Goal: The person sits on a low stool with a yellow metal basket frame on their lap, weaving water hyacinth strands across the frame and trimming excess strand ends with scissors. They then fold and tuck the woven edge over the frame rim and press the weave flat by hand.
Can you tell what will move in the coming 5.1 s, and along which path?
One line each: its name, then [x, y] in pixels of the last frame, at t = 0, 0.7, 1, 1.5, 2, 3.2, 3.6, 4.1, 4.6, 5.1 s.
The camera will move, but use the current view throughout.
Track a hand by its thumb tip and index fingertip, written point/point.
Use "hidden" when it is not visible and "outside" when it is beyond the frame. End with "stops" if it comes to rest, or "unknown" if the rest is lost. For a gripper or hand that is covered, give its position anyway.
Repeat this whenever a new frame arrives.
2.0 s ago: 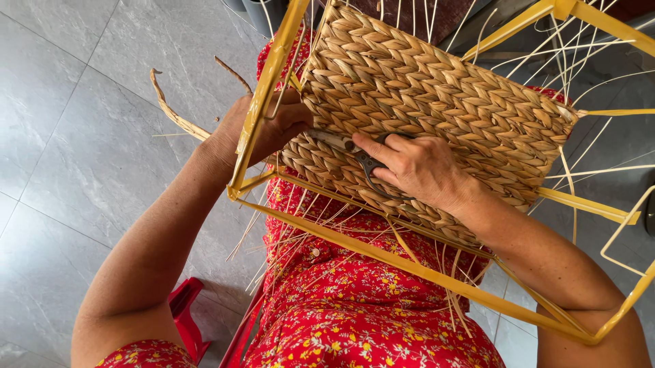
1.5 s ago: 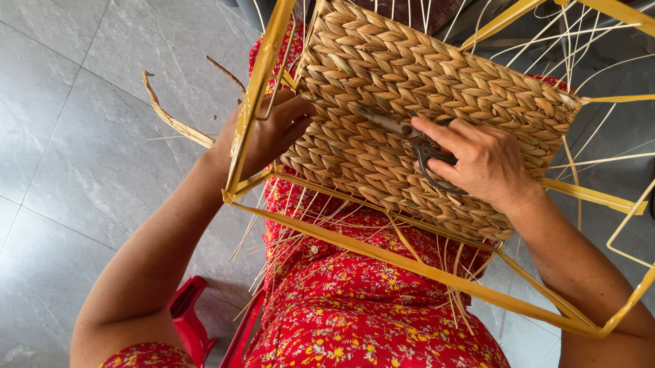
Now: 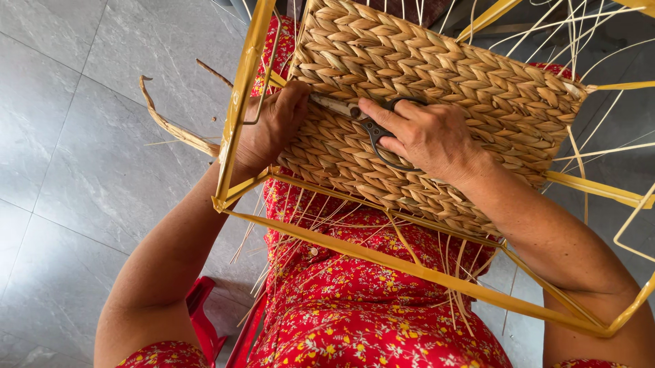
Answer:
yellow metal basket frame with woven water hyacinth base: [426, 117] [424, 115] [428, 116] [431, 115] [432, 117] [440, 126] stops
dark metal scissors: [359, 113] [402, 176] [399, 177] [417, 164] [507, 187] [527, 229] [530, 229] [528, 239] [522, 238] [522, 237]
left hand: [305, 98]/[302, 91] [331, 171]/[324, 164] [335, 171]/[333, 165] [326, 132]/[320, 129] [280, 132]/[289, 131] [467, 197]/[474, 192] [473, 196]/[464, 187] [459, 197]/[466, 190] [473, 198]/[470, 188] [464, 206]/[477, 188]
right hand: [383, 148]/[361, 104] [429, 200]/[400, 165] [426, 201]/[395, 166] [439, 187]/[423, 159] [505, 213]/[517, 168] [540, 258]/[539, 220] [545, 257]/[540, 219] [545, 269]/[532, 229] [537, 270]/[524, 228] [538, 270]/[525, 227]

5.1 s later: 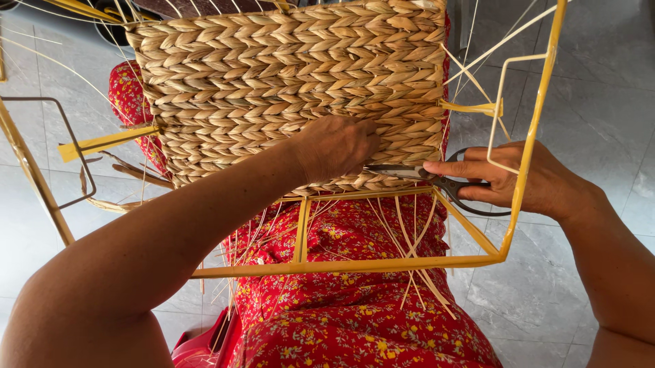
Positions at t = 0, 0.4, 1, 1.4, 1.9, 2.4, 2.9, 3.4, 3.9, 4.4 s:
yellow metal basket frame with woven water hyacinth base: [297, 100] [296, 100] [297, 102] [297, 106] [302, 115] [302, 115] [299, 115] [285, 43] outside [228, 19]
dark metal scissors: [429, 174] [427, 172] [426, 172] [452, 178] [452, 186] [467, 179] [456, 175] [526, 118] [595, 157] [530, 213]
left hand: [362, 165]/[367, 143] [366, 160]/[364, 142] [365, 152]/[374, 141] [370, 152]/[372, 141] [334, 146]/[332, 149] [283, 69]/[271, 75] [140, 13]/[135, 25] outside outside [239, 254]/[270, 242]
right hand: [458, 200]/[425, 164] [455, 199]/[423, 164] [449, 196]/[424, 160] [482, 208]/[459, 173] [474, 210]/[454, 174] [456, 203]/[466, 164] [441, 213]/[447, 169] [498, 156]/[517, 117] [559, 174]/[597, 145] [492, 250]/[518, 183]

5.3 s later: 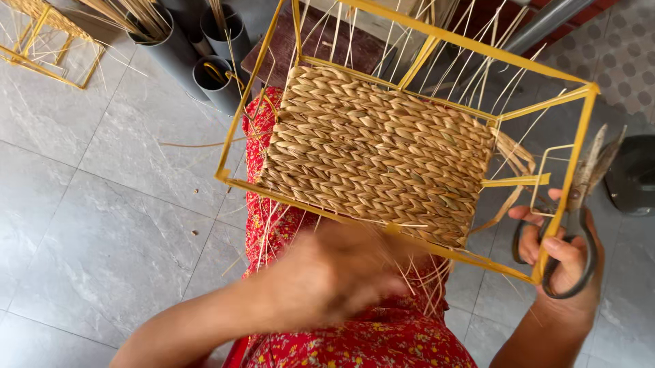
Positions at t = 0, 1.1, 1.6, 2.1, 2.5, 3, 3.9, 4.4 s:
yellow metal basket frame with woven water hyacinth base: [377, 156] [370, 177] stops
dark metal scissors: [575, 199] [534, 225] [507, 258] [377, 155] [360, 150] [379, 142] [349, 113] [338, 116]
left hand: [389, 298]/[402, 267] [315, 121]/[322, 120] [322, 129]/[321, 127] [319, 126]/[318, 122] [324, 123]/[322, 122] [308, 89]/[309, 86] [316, 82]/[318, 74] [319, 82]/[320, 78]
right hand: [551, 241]/[554, 198] [547, 250]/[541, 221] [517, 277]/[498, 243] [389, 182]/[385, 146] [371, 179]/[365, 141] [389, 169]/[385, 132] [356, 141]/[355, 102] [344, 140]/[340, 103]

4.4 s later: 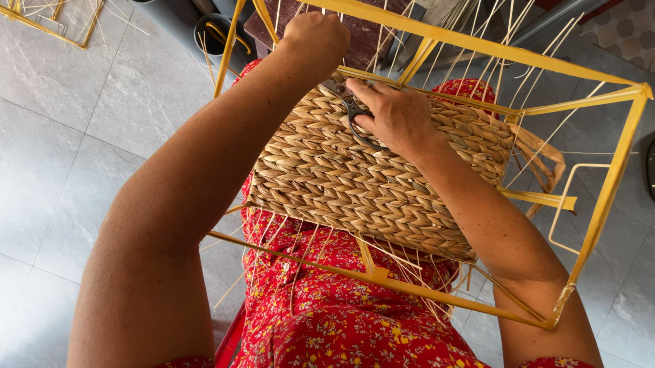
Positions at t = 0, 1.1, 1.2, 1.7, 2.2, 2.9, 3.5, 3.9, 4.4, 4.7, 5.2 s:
dark metal scissors: [347, 96] [438, 165] [435, 169] [442, 174] [442, 175] [440, 175] [440, 176] [441, 176] [440, 175] [442, 169] [435, 153]
left hand: [327, 52]/[329, 47] [344, 92]/[341, 93] [342, 95]/[342, 92] [363, 96]/[352, 93] [389, 105]/[388, 104] [393, 103]/[389, 103] [389, 114]/[389, 108] [391, 114]/[389, 109] [393, 104]/[390, 104] [395, 112]/[389, 110] [392, 111]/[388, 113]
right hand: [352, 124]/[349, 81] [436, 196]/[445, 154] [438, 201]/[441, 158] [445, 209]/[448, 165] [444, 208]/[452, 167] [443, 209]/[450, 167] [444, 210]/[449, 168] [444, 208]/[449, 167] [437, 205]/[448, 165] [432, 201]/[451, 162] [435, 191]/[446, 146]

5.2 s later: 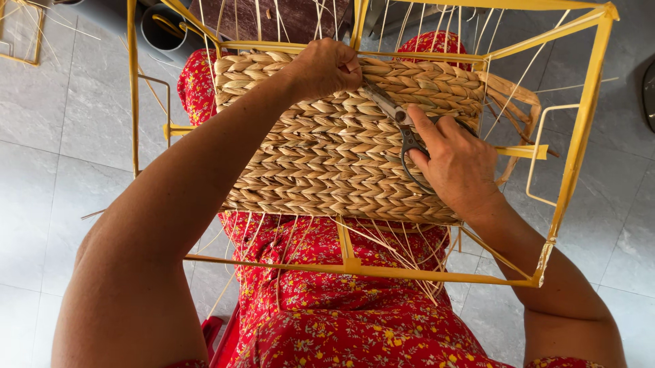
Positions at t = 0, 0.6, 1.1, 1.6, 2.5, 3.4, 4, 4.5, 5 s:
yellow metal basket frame with woven water hyacinth base: [346, 138] [345, 138] [344, 136] [339, 135] [339, 135] outside outside outside outside
dark metal scissors: [402, 119] [396, 120] [384, 116] [404, 156] [464, 162] [540, 180] [438, 172] [353, 48] hidden
left hand: [354, 80]/[350, 83] [340, 71]/[338, 70] [354, 65]/[351, 62] [250, 103]/[245, 99] [163, 104]/[139, 48] outside outside outside outside
right hand: [409, 159]/[412, 109] [402, 157]/[405, 109] [394, 149]/[387, 103] [409, 189]/[407, 141] [453, 185]/[472, 149] [513, 205]/[559, 172] [433, 195]/[446, 154] [342, 60]/[337, 14] outside

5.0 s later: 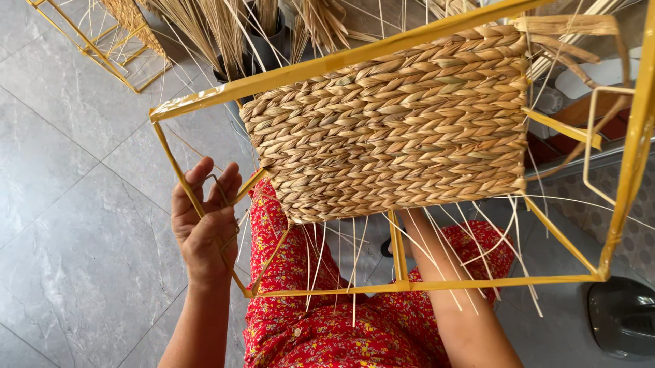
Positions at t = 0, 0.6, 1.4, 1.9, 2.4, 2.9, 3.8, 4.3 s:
yellow metal basket frame with woven water hyacinth base: [394, 128] [387, 143] [410, 223] [418, 216] [418, 214] [418, 215] [417, 216] [409, 217]
dark metal scissors: hidden hidden outside [452, 263] [456, 260] [453, 239] [446, 254] outside
left hand: [225, 216]/[196, 170] [231, 216]/[207, 172] [287, 263]/[294, 234] [296, 261]/[305, 231] [298, 261]/[304, 232] [296, 263]/[302, 237] [292, 252]/[304, 216] [282, 229]/[290, 189]
right hand: [376, 162]/[382, 136] [401, 207]/[400, 186] outside [461, 302]/[462, 259] [464, 295]/[465, 253] [469, 272]/[473, 243] [455, 294]/[458, 254] outside

